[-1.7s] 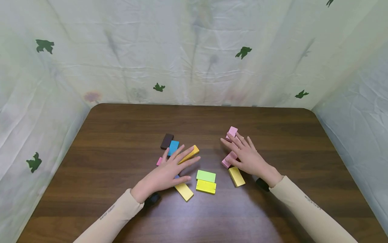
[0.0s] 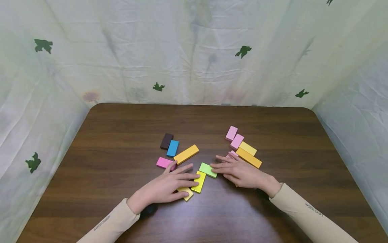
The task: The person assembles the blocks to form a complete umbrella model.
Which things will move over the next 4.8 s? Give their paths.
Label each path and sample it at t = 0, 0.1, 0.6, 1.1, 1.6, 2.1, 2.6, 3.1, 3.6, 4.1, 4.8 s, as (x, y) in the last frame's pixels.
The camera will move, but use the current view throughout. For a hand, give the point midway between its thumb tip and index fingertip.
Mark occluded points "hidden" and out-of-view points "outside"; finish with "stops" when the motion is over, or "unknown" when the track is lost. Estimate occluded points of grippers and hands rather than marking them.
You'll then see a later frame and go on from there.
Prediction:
lime green block: (208, 170) (208, 170) (210, 162) (211, 158) (211, 154) (212, 150) (211, 148) (211, 146) (211, 145) (211, 145) hidden
bright yellow block: (198, 182) (198, 182) (204, 180) (211, 177) (214, 171) (213, 167) (212, 164) (213, 161) (213, 161) hidden hidden
left hand: (189, 188) (189, 189) (195, 193) (203, 191) (207, 185) (206, 180) (205, 179) (205, 175) (203, 164) unknown
right hand: (212, 173) (212, 173) (212, 166) (212, 165) (211, 160) (211, 157) (211, 156) (212, 153) (218, 156) (224, 161) (222, 166)

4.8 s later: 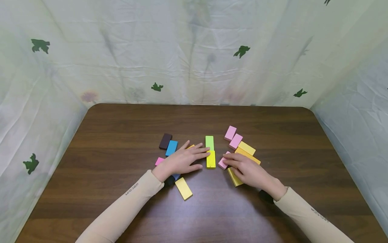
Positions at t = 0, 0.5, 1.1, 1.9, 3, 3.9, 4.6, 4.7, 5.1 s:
light pink block: (226, 161) (221, 167) (214, 179) (211, 173) stops
right hand: (221, 166) (219, 170) (213, 181) (210, 173) (211, 174) (210, 173) (218, 167) (220, 166) (228, 157)

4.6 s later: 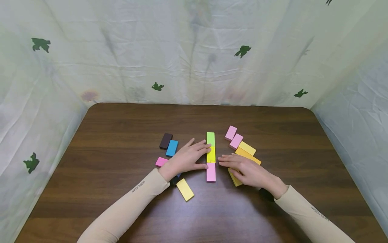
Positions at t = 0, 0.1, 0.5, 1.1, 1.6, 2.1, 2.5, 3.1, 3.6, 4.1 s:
light pink block: (231, 133) (231, 133) (231, 133) (231, 133) (235, 132) (242, 130) stops
light pink block: (236, 141) (236, 141) (236, 141) (236, 141) (237, 142) (243, 140) stops
long orange block: (249, 157) (249, 157) (249, 157) (249, 157) (249, 157) (249, 157) (249, 157) (245, 157) (239, 156) (237, 153)
right hand: (219, 167) (221, 166) (229, 157) (228, 146) (230, 144) (236, 141) (236, 145) (234, 156) (230, 156) (228, 153)

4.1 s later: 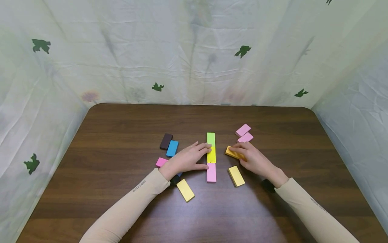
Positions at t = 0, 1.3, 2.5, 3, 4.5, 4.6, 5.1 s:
long orange block: (238, 154) (232, 136) (224, 128) stops
right hand: (229, 154) (224, 135) (216, 127) stops

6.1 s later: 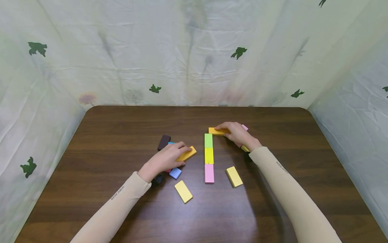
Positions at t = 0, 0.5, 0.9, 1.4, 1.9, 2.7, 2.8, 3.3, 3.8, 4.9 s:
long orange block: (186, 155) (186, 154) (188, 147) (192, 138) (193, 133) (195, 130) stops
left hand: (182, 157) (184, 154) (185, 146) (188, 138) (190, 133) (193, 129) (193, 129) (194, 130) (195, 130) (201, 136)

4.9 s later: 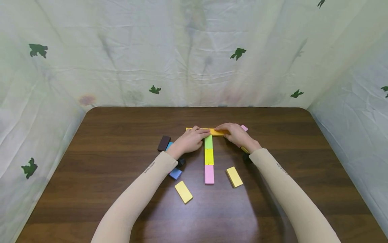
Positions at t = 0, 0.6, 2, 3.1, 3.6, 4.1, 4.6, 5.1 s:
light pink block: (244, 128) (244, 128) (239, 132) (236, 130) stops
right hand: (214, 131) (217, 131) (232, 130) (228, 129) (227, 129) (227, 128) (233, 128) (237, 134)

